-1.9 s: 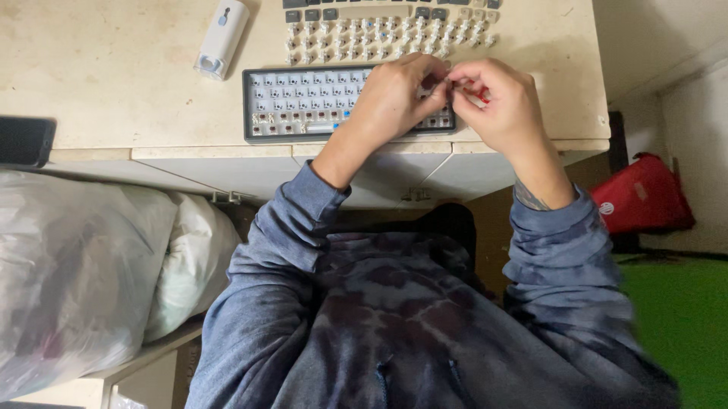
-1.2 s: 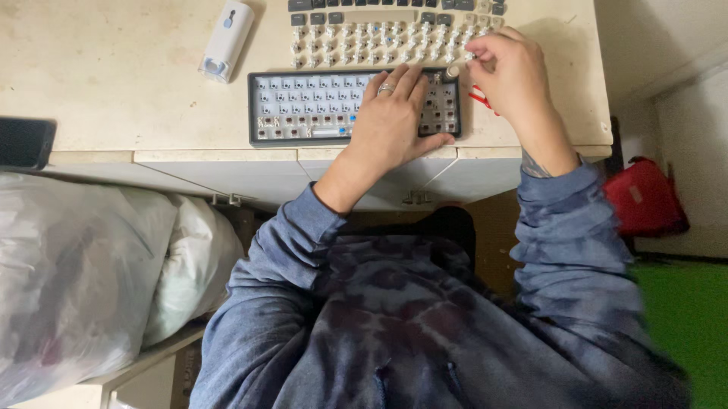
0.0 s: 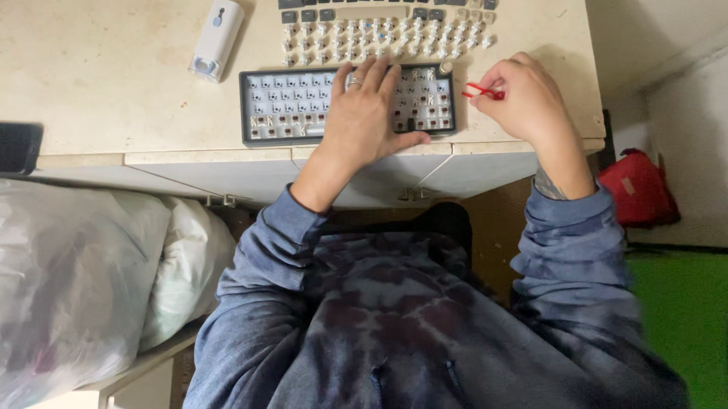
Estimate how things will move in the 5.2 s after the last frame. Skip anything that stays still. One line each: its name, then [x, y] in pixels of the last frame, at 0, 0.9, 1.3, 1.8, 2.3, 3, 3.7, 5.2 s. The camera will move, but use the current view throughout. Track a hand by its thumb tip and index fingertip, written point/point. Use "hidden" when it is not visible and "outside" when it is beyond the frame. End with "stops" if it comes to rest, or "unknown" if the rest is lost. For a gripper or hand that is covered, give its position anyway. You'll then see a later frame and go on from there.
red switch puller: [487, 92] hidden hidden [441, 98] [438, 87] [432, 91] [433, 88] [428, 75]
left hand: [426, 144]/[390, 67] [428, 139]/[406, 74] [425, 135]/[405, 71] [426, 137]/[405, 71] [427, 138]/[407, 72] [428, 136]/[419, 86] stops
right hand: [474, 100]/[489, 88] [435, 106]/[437, 100] [438, 103]/[438, 98] [436, 104]/[441, 93] [435, 93]/[437, 78] [436, 102]/[437, 81] [438, 100]/[448, 70] [431, 75]/[430, 61]

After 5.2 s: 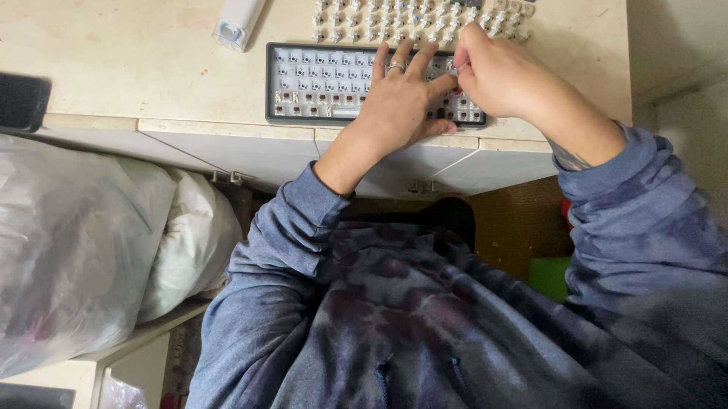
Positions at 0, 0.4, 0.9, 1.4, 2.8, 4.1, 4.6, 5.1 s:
red switch puller: [463, 68] [473, 67] [478, 81] [465, 76] [465, 81] [502, 57] [496, 63] [503, 77]
left hand: [452, 133]/[455, 79] [452, 131]/[455, 79] [452, 131]/[452, 80] [451, 130]/[456, 81] [452, 132]/[453, 83] [455, 93]/[450, 68] [459, 76]/[459, 48] [465, 80]/[469, 44]
right hand: [463, 69]/[463, 54] [463, 80]/[469, 58] [464, 93]/[471, 75] [459, 87]/[463, 70] [460, 99]/[464, 80] [480, 76]/[477, 65] [482, 66]/[477, 55] [489, 75]/[489, 65]

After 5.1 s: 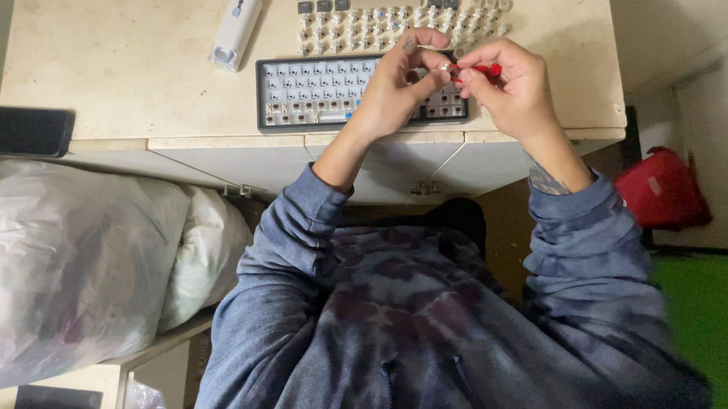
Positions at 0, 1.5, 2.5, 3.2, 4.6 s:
red switch puller: [480, 73] [495, 92] [495, 92] [495, 92] [494, 73]
white keyboard switch: [446, 68] [498, 39] [486, 41] [483, 41] hidden
left hand: [443, 79]/[443, 44] [441, 139]/[416, 43] [438, 139]/[411, 50] [438, 139]/[411, 51] [450, 126]/[436, 70]
right hand: [466, 72]/[466, 63] [498, 44]/[503, 34] [490, 47]/[493, 40] [508, 46]/[512, 40] [479, 78]/[484, 64]

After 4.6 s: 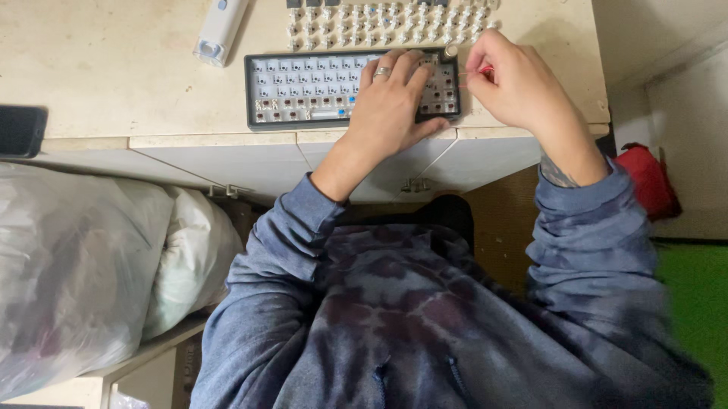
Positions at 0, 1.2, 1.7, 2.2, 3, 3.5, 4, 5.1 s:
red switch puller: [486, 72] [456, 79] [457, 75] [460, 72] [485, 54] [497, 75] [494, 71] [495, 77]
white keyboard switch: hidden hidden hidden hidden [466, 63] [474, 76] [464, 70] [465, 62]
left hand: [442, 125]/[427, 69] [456, 128]/[430, 39] [456, 128]/[435, 42] [456, 130]/[433, 46] [456, 126]/[432, 40] [458, 128]/[444, 75] [459, 101]/[447, 60] [460, 70]/[455, 60]
right hand: [471, 77]/[476, 63] [468, 90]/[472, 76] [463, 91]/[464, 71] [461, 91]/[460, 71] [475, 74]/[481, 48] [480, 89]/[487, 68] [470, 84]/[478, 64] [486, 76]/[486, 71]

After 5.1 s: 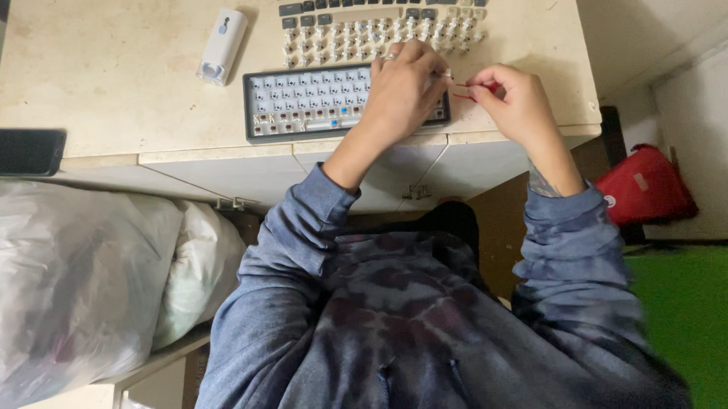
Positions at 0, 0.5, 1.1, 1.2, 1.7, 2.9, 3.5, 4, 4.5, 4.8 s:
red switch puller: [478, 91] [472, 93] [472, 93] [472, 93] [472, 93] [483, 68] [427, 99] [331, 119] [309, 130] [300, 133]
mechanical keyboard without keycaps: [347, 101] [347, 101] [347, 101] [347, 101] [347, 101] [370, 110] [389, 113] stops
white keyboard switch: [447, 77] [457, 64] [474, 46] [474, 45] [478, 50] hidden [477, 48] stops
left hand: [444, 84]/[439, 75] [456, 75]/[448, 69] [467, 121]/[447, 64] [467, 123]/[448, 64] [458, 134]/[438, 68] [409, 151]/[415, 64] [366, 163]/[342, 78] [319, 168]/[279, 83] [318, 164]/[283, 89] [316, 162]/[283, 89]
right hand: [473, 88]/[473, 83] [463, 84]/[465, 66] [474, 54]/[481, 43] [474, 54]/[480, 42] [478, 56]/[489, 44] [482, 70]/[494, 66] [418, 104]/[422, 96] [334, 129]/[332, 117] [318, 141]/[308, 124] [311, 140]/[315, 119]

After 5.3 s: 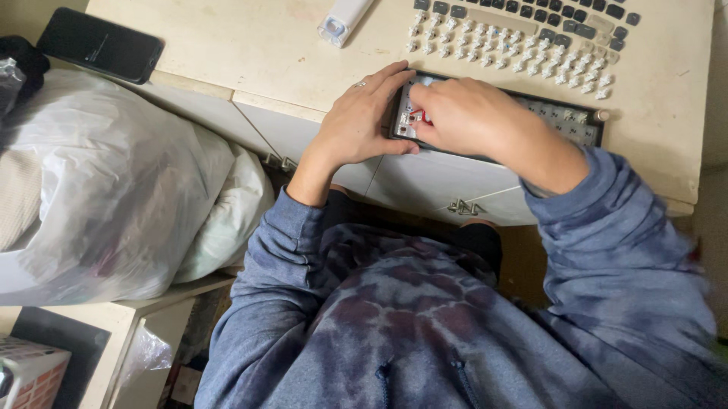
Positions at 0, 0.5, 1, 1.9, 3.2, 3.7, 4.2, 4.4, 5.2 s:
red switch puller: [419, 117] [411, 114] [414, 113] [440, 95] [470, 108] [486, 109] [466, 115] [452, 122] [472, 141]
mechanical keyboard without keycaps: [496, 125] [496, 125] [496, 125] [496, 125] [496, 125] [496, 125] [496, 125] [496, 125] [518, 137]
white keyboard switch: hidden hidden hidden [420, 93] [410, 57] [412, 61] stops
white keyboard switch: hidden hidden hidden hidden [434, 126] [434, 126] [434, 126] [434, 126] [460, 140]
left hand: [413, 152]/[410, 72] [415, 153]/[409, 72] [414, 153]/[407, 71] [408, 107]/[409, 80] [403, 58]/[403, 51] [402, 67]/[406, 55] [415, 155]/[419, 74] [415, 156]/[416, 70] [442, 170]/[434, 85]
right hand: [416, 126]/[430, 109] [415, 119]/[418, 99] [416, 127]/[423, 111] [426, 106]/[434, 88] [451, 121]/[452, 92] [462, 120]/[464, 92] [448, 127]/[454, 102] [437, 134]/[446, 113] [463, 149]/[472, 131]

